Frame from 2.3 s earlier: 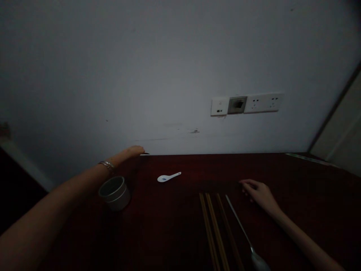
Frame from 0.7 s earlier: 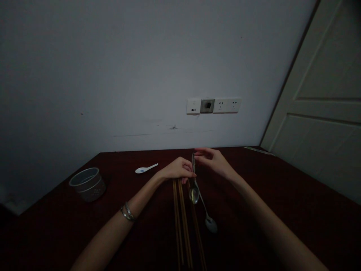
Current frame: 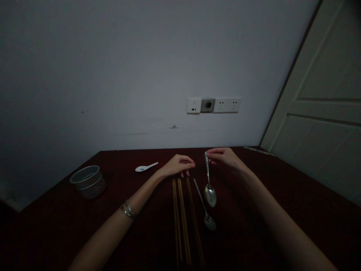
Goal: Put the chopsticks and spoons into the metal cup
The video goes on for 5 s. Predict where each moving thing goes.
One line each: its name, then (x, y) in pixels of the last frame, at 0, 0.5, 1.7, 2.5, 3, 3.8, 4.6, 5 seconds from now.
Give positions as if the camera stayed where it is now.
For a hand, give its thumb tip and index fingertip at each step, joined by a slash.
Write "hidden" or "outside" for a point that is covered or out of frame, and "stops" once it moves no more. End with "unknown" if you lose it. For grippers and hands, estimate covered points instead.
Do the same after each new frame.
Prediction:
wide metal spoon: (209, 181) (216, 195) (215, 200) stops
white ceramic soup spoon: (146, 168) (146, 168) (146, 168) (146, 168) (146, 168) (151, 166) (171, 167) (181, 176)
left hand: (195, 167)/(196, 167) (186, 162)/(187, 165) (185, 165)/(185, 169) (171, 144)/(174, 147) unknown
right hand: (205, 156)/(205, 156) (207, 172)/(206, 172) (206, 180)/(205, 180) (215, 162)/(213, 159) (217, 168)/(218, 166) (217, 168)/(218, 165) (211, 157)/(209, 155) (190, 157)/(190, 156)

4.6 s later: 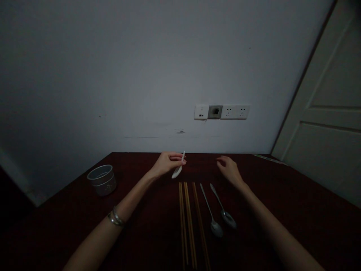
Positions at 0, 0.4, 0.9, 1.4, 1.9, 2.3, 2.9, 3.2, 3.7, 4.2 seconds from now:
white ceramic soup spoon: (179, 169) (189, 178) (195, 181) (225, 184) (232, 198) (232, 201) stops
left hand: (185, 164)/(186, 160) (198, 173)/(198, 167) (201, 173)/(199, 167) (183, 162)/(183, 163) (174, 165)/(174, 169) (170, 164)/(170, 168) (166, 162)/(169, 168) stops
right hand: (218, 163)/(216, 160) (198, 160)/(197, 160) (199, 159)/(198, 161) (223, 163)/(222, 165) (224, 178)/(225, 179) (224, 181)/(225, 182) stops

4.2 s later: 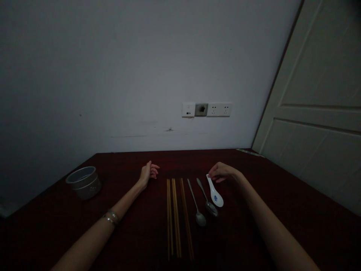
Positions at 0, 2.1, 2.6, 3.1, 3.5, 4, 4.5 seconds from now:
metal cup: (84, 183) (84, 183) (82, 186) (86, 184) (118, 168) (171, 159) (185, 160)
left hand: (152, 161)/(158, 168) (78, 165)/(74, 159) (83, 190)/(73, 180) (90, 184)/(82, 178) (121, 167)/(115, 162) (174, 159)/(169, 153) (188, 161)/(182, 154)
right hand: (208, 177)/(209, 177) (218, 172)/(216, 170) unknown

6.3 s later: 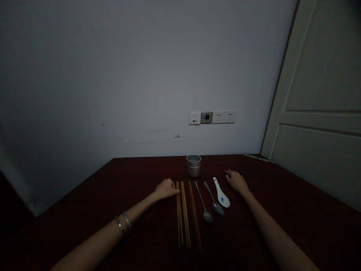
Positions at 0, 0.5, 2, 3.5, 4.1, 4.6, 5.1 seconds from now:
pair of light wooden chopsticks: (179, 213) (179, 212) (184, 175) (187, 172) (185, 170) (187, 169) (188, 169)
left hand: (178, 191)/(174, 192) (181, 188)/(175, 190) (182, 153)/(180, 158) (187, 148)/(186, 149) (187, 149)/(188, 150) (189, 153)/(192, 152) (190, 154)/(193, 154)
right hand: (227, 175)/(225, 172) (227, 175)/(225, 172) (184, 164)/(182, 165) (184, 165)/(181, 167) (194, 142)/(191, 139) (189, 147)/(186, 143) (190, 147)/(187, 144)

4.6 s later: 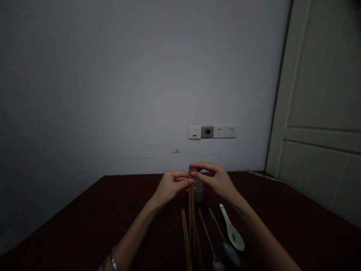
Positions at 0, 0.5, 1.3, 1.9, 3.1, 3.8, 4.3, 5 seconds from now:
pair of light wooden chopsticks: (192, 206) (193, 206) (194, 208) (191, 209) (191, 211) (192, 194) (197, 153) (192, 170)
left hand: (194, 181)/(196, 179) (195, 182)/(197, 180) (196, 184)/(200, 181) (193, 180)/(196, 178) (193, 181)/(195, 181) (180, 170)/(183, 166) (159, 176)/(161, 178) (158, 181)/(161, 184)
right hand: (193, 174)/(190, 168) (195, 174)/(190, 170) (195, 175)/(190, 172) (196, 171)/(192, 162) (187, 200)/(185, 198) (189, 179)/(188, 180) (195, 147)/(195, 148) (190, 163)/(190, 163)

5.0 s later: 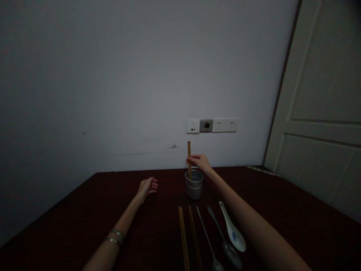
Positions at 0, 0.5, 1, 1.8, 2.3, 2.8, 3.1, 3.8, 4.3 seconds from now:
left hand: (154, 178)/(157, 181) (155, 178)/(157, 182) (156, 179)/(158, 183) (156, 181)/(158, 183) (156, 181)/(158, 183) (157, 182)/(158, 184) (157, 182)/(158, 183) (165, 188)/(165, 192) (183, 219)/(175, 221)
right hand: (187, 159)/(188, 159) (187, 163)/(187, 164) (188, 164)/(188, 165) (188, 164)/(188, 166) (195, 160)/(194, 164) (226, 186)/(226, 183) (230, 195)/(231, 191) stops

